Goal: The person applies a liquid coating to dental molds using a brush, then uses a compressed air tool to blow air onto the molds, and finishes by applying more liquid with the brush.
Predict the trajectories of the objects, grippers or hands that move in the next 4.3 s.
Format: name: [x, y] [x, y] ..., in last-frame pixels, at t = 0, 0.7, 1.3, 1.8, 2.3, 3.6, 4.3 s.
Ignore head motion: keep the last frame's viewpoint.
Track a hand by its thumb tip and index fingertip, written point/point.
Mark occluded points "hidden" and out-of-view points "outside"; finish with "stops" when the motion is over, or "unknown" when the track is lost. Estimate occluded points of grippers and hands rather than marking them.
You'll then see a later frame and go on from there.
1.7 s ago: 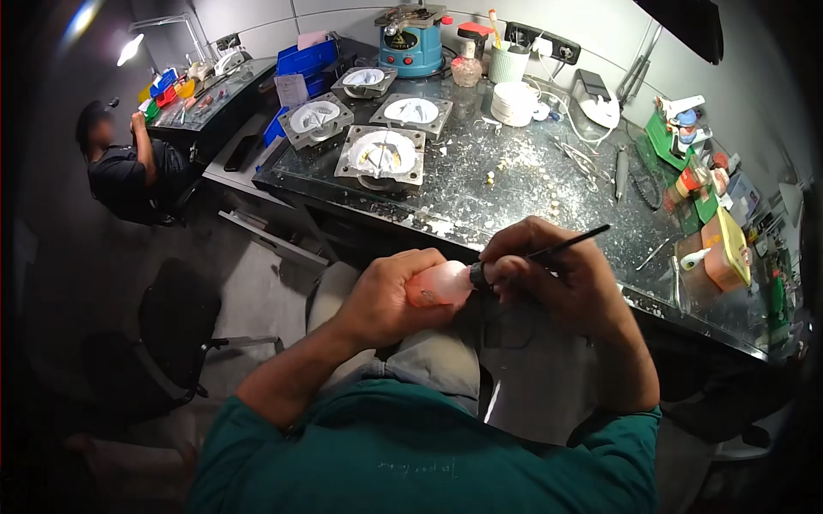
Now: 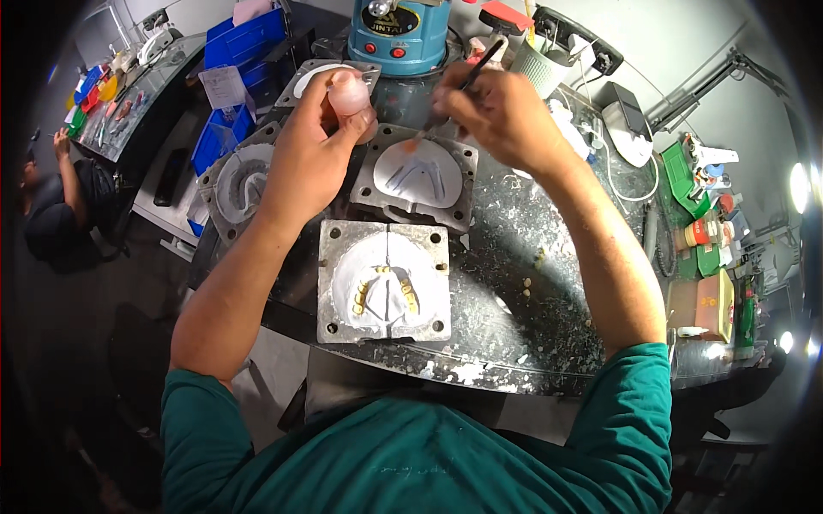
small plastic bottle of pink liquid: [350, 103] [336, 121] [343, 130] stops
black-handled brush: [459, 87] [514, 136] [461, 110] [449, 114] [444, 113] [506, 137] [520, 125]
left hand: [373, 111]/[359, 80] [350, 130]/[330, 89] [362, 176]/[340, 196] [370, 182]/[372, 202] [366, 184]/[372, 197] [368, 182]/[363, 204] [375, 187]/[370, 196]
right hand: [442, 98]/[446, 103] [497, 141]/[489, 151] [447, 108]/[448, 112] [429, 116]/[424, 128] [428, 117]/[423, 132] [487, 139]/[484, 150] [502, 128]/[497, 138]

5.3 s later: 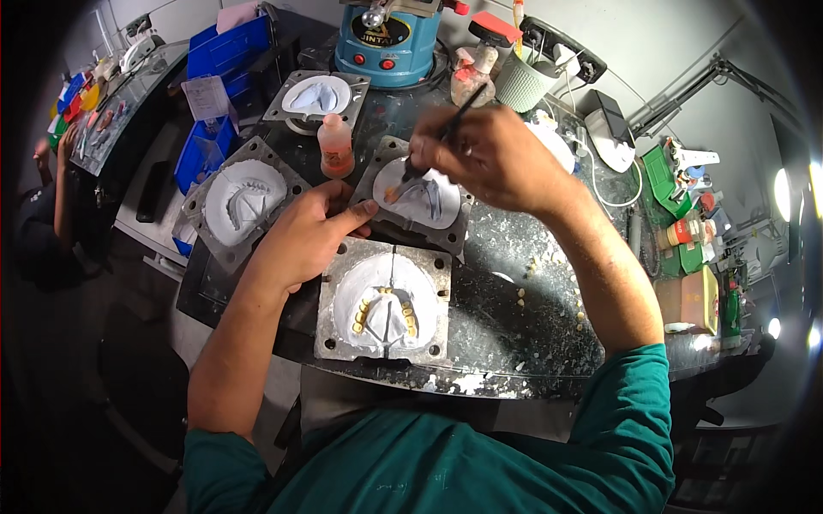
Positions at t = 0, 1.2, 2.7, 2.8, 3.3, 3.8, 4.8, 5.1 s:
black-handled brush: [441, 139] [537, 133] [530, 181] [534, 174] [493, 222] [490, 155] [475, 149] [482, 170]
metal dental flask with plaster ridge mold: [417, 197] [421, 194] [429, 189] [432, 188] [418, 187] stops
right hand: [424, 141]/[429, 132] [518, 128]/[506, 139] [544, 172]/[520, 166] [538, 171]/[516, 164] [497, 210]/[478, 198] [473, 157]/[473, 166] [455, 155]/[456, 158] [467, 165]/[461, 170]

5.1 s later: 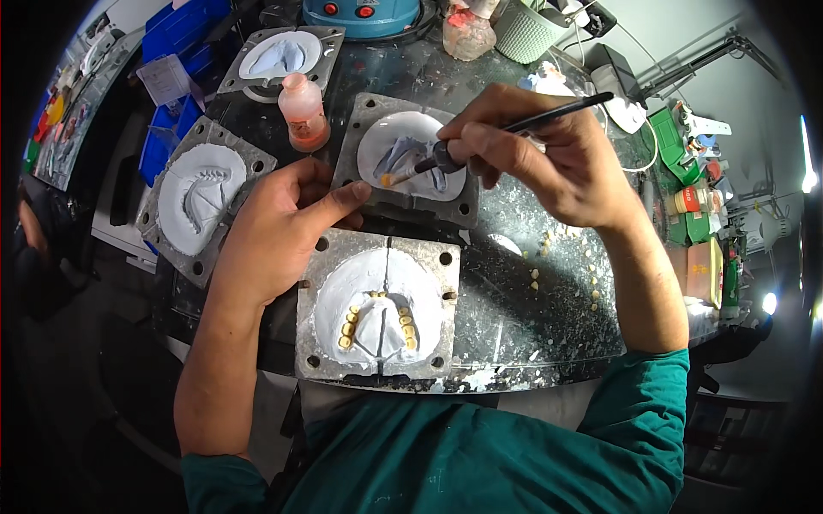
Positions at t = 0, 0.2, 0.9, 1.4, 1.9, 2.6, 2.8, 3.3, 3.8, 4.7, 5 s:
black-handled brush: [495, 135] [482, 124] [480, 92] [408, 76] [495, 80] [499, 89] [484, 90] [537, 149] [568, 166] [589, 119] [614, 146]
metal dental flask with plaster ridge mold: [411, 158] [418, 162] [424, 161] [425, 161] [424, 160] [424, 163] [425, 162] [422, 163] [421, 164] [458, 164] [457, 163]
left hand: [363, 187]/[353, 192] [365, 201]/[352, 211] [358, 191]/[357, 209] [358, 191]/[351, 211] [359, 188]/[356, 213] [358, 187]/[356, 209] [359, 187]/[357, 211] [353, 182]/[355, 206] [365, 163]/[362, 168] [427, 120]/[420, 91] [427, 122]/[422, 85]
right hand: [475, 129]/[466, 134] [464, 120]/[456, 121] [451, 98]/[444, 109] [388, 104]/[398, 95] [465, 101]/[462, 92] [467, 101]/[464, 94] [459, 91]/[455, 88] [507, 156]/[509, 143] [547, 163]/[534, 156] [569, 122]/[546, 125] [609, 144]/[579, 143]

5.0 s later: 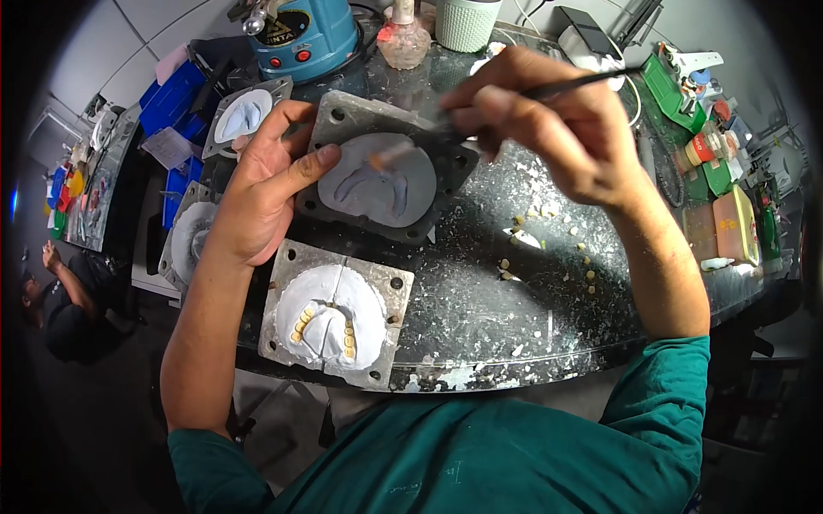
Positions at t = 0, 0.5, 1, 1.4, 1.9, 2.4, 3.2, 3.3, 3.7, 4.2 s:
black-handled brush: [502, 105] [489, 135] [495, 92] [460, 124] [407, 157] [462, 98] [476, 159] [468, 165] [474, 162] [426, 178]
metal dental flask with plaster ridge mold: [378, 173] [371, 171] [370, 173] [368, 174] [368, 171] [365, 172] [357, 175] [356, 174] [359, 170] [353, 167]
left hand: [333, 148]/[332, 116] [325, 147]/[321, 121] [321, 150]/[314, 128] [321, 145]/[317, 133] [316, 137]/[320, 138] [313, 137]/[314, 141] [304, 146]/[305, 152] [303, 147]/[303, 152] [304, 146]/[300, 154] [299, 150]/[290, 156]
right hand: [484, 107]/[464, 118] [467, 138]/[453, 137] [460, 99]/[455, 107] [442, 134]/[430, 117] [386, 169]/[376, 140] [444, 107]/[431, 101] [449, 178]/[443, 165] [439, 183]/[434, 168] [443, 176]/[440, 172] [405, 189]/[389, 186]

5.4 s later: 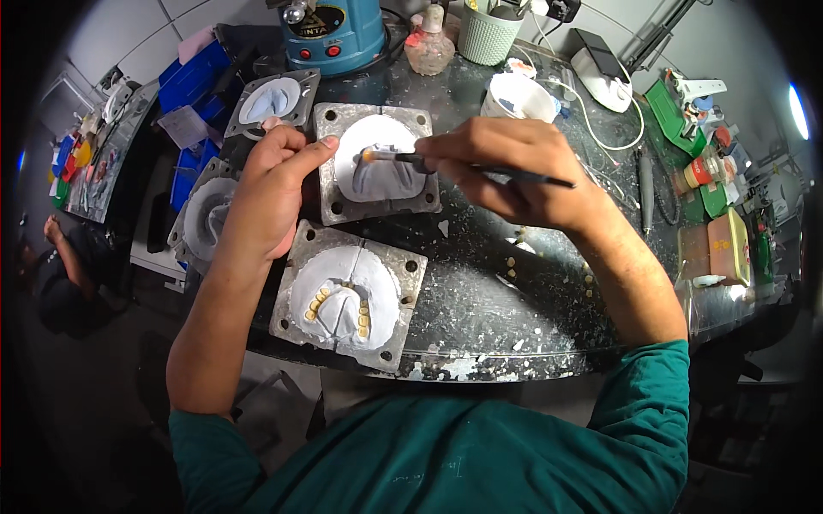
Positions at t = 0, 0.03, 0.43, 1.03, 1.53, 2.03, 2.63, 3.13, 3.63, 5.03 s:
black-handled brush: [465, 166] [462, 167] [467, 174] [584, 9] [311, 21] [305, 62] hidden hidden hidden hidden
metal dental flask with plaster ridge mold: [378, 161] [378, 161] [379, 162] [381, 145] [130, 290] [201, 382] [384, 420] [424, 410] [418, 388] [428, 394]
metal air blow gun with hose: hidden hidden hidden hidden hidden hidden [609, 347] [605, 398] [463, 470] [463, 455]
left hand: [326, 139]/[314, 149] [326, 140]/[314, 150] [324, 142]/[321, 151] [320, 127]/[315, 129] [86, 330]/[86, 293] [153, 406]/[160, 384] [341, 421]/[369, 402] [386, 403]/[396, 396] [387, 374]/[394, 372] [401, 376]/[409, 370]
right hand: [455, 176]/[451, 150] [451, 180]/[447, 154] [458, 191]/[447, 163] [580, 1]/outside outside/[324, 9] [262, 122]/[324, 107] [620, 374]/[637, 360] [598, 396]/[599, 383] [458, 470]/[468, 457] [457, 453]/[469, 441]

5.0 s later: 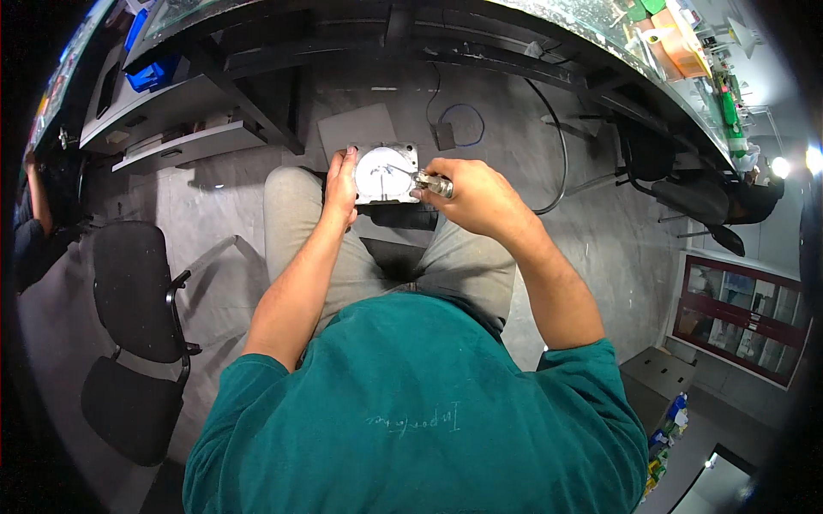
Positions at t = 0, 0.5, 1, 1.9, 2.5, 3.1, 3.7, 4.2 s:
metal air blow gun with hose: [432, 184] [431, 186] [409, 188] [429, 180] [412, 194] [408, 194] [445, 192] [450, 192]
right hand: [424, 190]/[437, 179] [422, 202]/[435, 187] [398, 192]/[412, 178] [418, 197]/[431, 183] [406, 205]/[419, 191] [399, 206]/[413, 193] [435, 200]/[449, 191] [441, 198]/[454, 188]

